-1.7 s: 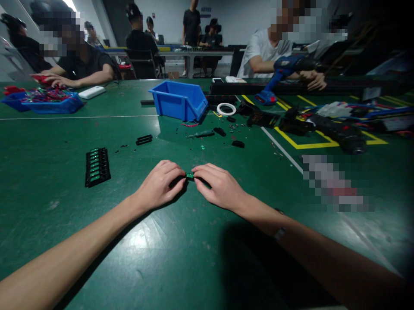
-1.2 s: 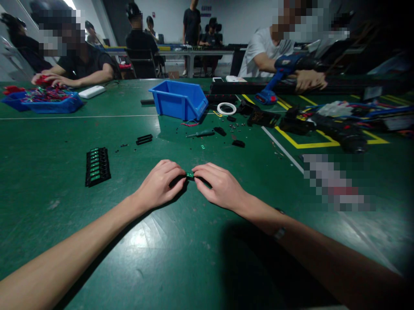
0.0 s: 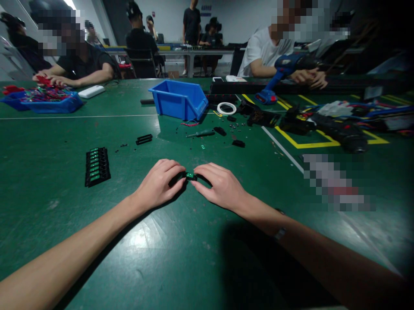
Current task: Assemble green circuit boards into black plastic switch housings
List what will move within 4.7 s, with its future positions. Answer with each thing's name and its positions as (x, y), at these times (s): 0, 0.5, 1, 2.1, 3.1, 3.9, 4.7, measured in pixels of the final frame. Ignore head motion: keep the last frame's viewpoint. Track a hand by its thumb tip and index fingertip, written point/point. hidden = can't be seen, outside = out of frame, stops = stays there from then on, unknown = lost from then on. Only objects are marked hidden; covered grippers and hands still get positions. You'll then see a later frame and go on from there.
left hand: (185, 181)/(189, 172) (186, 182)/(188, 176) (187, 184)/(187, 174) (187, 182)/(191, 178) (187, 182)/(190, 180) (187, 182)/(188, 180) (188, 182)/(187, 183)

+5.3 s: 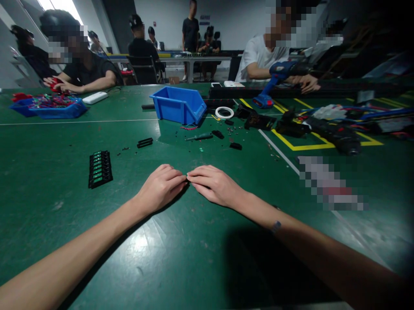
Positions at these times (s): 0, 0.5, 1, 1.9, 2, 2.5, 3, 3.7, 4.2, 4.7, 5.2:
left hand: (185, 185)/(189, 181) (185, 185)/(189, 180) (185, 183)/(186, 183) (185, 184)/(185, 180) (185, 184)/(185, 179) (189, 194)/(191, 189) (195, 192)/(196, 176) (195, 191)/(196, 177) (195, 192)/(196, 178) (195, 192)/(196, 178) (190, 193)/(196, 181)

